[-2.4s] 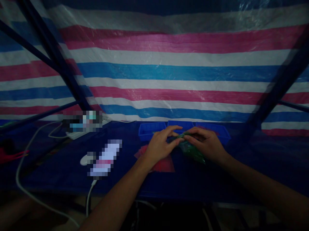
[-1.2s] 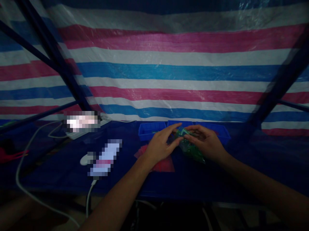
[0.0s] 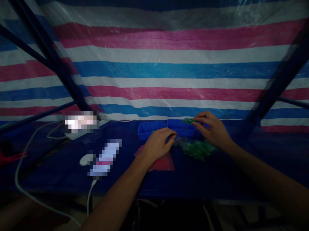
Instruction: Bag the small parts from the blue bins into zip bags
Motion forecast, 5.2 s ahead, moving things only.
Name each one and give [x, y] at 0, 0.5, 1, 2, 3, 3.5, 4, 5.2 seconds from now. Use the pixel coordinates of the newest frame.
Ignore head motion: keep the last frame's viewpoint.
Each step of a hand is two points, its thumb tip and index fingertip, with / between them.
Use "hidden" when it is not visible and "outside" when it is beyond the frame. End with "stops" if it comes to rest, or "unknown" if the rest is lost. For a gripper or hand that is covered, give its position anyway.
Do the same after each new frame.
small green plastic part: [188, 121] [188, 120] [173, 128] hidden hidden [152, 130] stops
small clear parts bag: hidden hidden hidden hidden [173, 141] [177, 137] stops
left hand: [176, 138]/[178, 136] [176, 143]/[179, 139] [169, 132]/[173, 128] [159, 129]/[161, 128] [165, 126]/[166, 126] [178, 142]/[180, 130] [178, 139]/[182, 131] [178, 140]/[179, 133]
right hand: [194, 124]/[190, 120] [193, 122]/[192, 120] [184, 137]/[180, 128] [183, 142]/[178, 135] [181, 153]/[177, 153] [184, 139]/[181, 136] [183, 141]/[184, 130] [183, 140]/[179, 134]

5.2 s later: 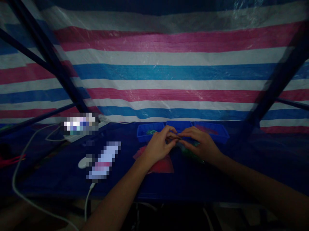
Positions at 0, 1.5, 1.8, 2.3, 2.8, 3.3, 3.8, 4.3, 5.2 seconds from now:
left hand: [177, 142]/[178, 135] [176, 137]/[180, 134] [175, 136]/[179, 135] [178, 140]/[178, 129] [179, 138]/[182, 133] [172, 137]/[177, 137] [174, 147]/[177, 143] [173, 140]/[176, 139] [176, 136]/[178, 130]
right hand: [182, 142]/[178, 136] [184, 140]/[181, 138] [181, 147]/[178, 141] [183, 140]/[181, 137] [182, 143]/[179, 141] [187, 135]/[182, 131] [185, 137]/[182, 135] [184, 138]/[181, 135] [183, 139]/[183, 133]

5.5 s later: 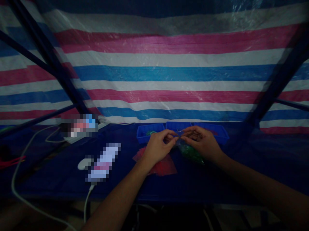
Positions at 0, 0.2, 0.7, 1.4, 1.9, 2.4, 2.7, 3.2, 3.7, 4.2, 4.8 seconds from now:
small clear parts bag: hidden hidden hidden hidden hidden hidden hidden hidden [175, 143] [178, 138] [179, 138]
left hand: [178, 139]/[178, 136] [175, 136]/[181, 136] [177, 140]/[176, 129] [178, 140]/[179, 130] [178, 138]/[180, 131] [179, 137]/[181, 137] [176, 136]/[173, 132] [172, 138]/[175, 127] [169, 136]/[172, 133] [177, 139]/[177, 133] [177, 142]/[180, 137]
right hand: [182, 139]/[183, 132] [184, 139]/[183, 133] [183, 142]/[181, 134] [182, 141]/[181, 136] [186, 135]/[187, 132] [183, 142]/[179, 141] [186, 138]/[183, 134] [187, 131]/[183, 130] [178, 151]/[176, 150] [183, 140]/[179, 139] [182, 141]/[182, 132]

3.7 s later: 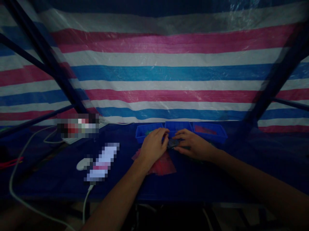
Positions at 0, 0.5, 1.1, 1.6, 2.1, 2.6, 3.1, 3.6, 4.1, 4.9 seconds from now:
small clear parts bag: [173, 142] [176, 137] [178, 138] [177, 137] [179, 139] [178, 137] [179, 145] [177, 137] [176, 136] hidden
left hand: [167, 136]/[171, 133] [175, 139]/[176, 132] [176, 142]/[179, 136] [175, 145]/[179, 135] [177, 141]/[177, 130] [178, 141]/[178, 133] [178, 142]/[180, 142] [177, 137]/[179, 129] [176, 139]/[176, 133] [169, 134]/[169, 122]
right hand: [177, 151]/[175, 150] [181, 140]/[178, 139] [181, 141]/[181, 132] [181, 144]/[179, 136] [183, 143]/[181, 135] [182, 140]/[182, 134] [181, 144]/[178, 141] [183, 137]/[182, 135] [182, 141]/[175, 135] [176, 160]/[169, 149]

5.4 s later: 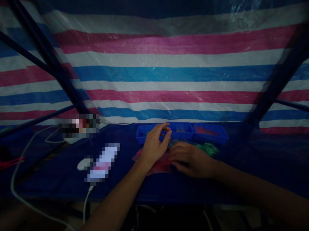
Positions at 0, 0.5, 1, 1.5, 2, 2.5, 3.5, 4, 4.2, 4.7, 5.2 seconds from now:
pink zip bag: [165, 162] [179, 140] [179, 138] [177, 139] [180, 138] [174, 141] [179, 140] [183, 132] [188, 126] [214, 121] [205, 126]
left hand: [171, 132]/[172, 125] [178, 139]/[179, 135] [179, 139]/[178, 137] [179, 139]/[178, 134] [176, 136]/[175, 133] [179, 142]/[178, 133] [176, 137]/[179, 136] [177, 139]/[176, 128] [175, 137]/[175, 126] [174, 140]/[178, 131] [175, 141]/[178, 131]
right hand: [174, 165]/[168, 165] [186, 135]/[183, 133] [186, 133]/[185, 134] [185, 135]/[182, 137] [181, 142]/[179, 141] [180, 144]/[179, 144] [187, 136]/[184, 137] [191, 129]/[190, 128] [195, 124]/[194, 121] [213, 121]/[207, 118] [208, 122]/[210, 119]

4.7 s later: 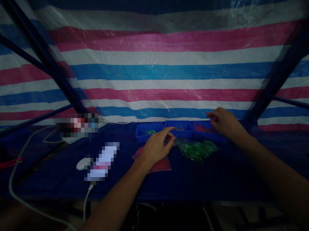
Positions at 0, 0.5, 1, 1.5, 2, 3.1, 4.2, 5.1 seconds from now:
pink zip bag: [213, 119] [204, 124] [204, 126] [208, 129] stops
clear packet with green part: hidden hidden hidden hidden [184, 146] [177, 136] [176, 134] [178, 135]
left hand: [174, 139]/[177, 129] [174, 139]/[178, 129] [174, 140]/[178, 131] [173, 139]/[176, 135] [174, 139]/[177, 137] [179, 140]/[179, 131] [176, 138]/[174, 126] [177, 137]/[176, 126]
right hand: [212, 119]/[206, 116] [207, 120]/[209, 117] [205, 122]/[206, 125] [194, 135]/[194, 134] [187, 155]/[181, 144] [181, 145]/[180, 136] [182, 140]/[180, 136] [181, 140]/[180, 128]

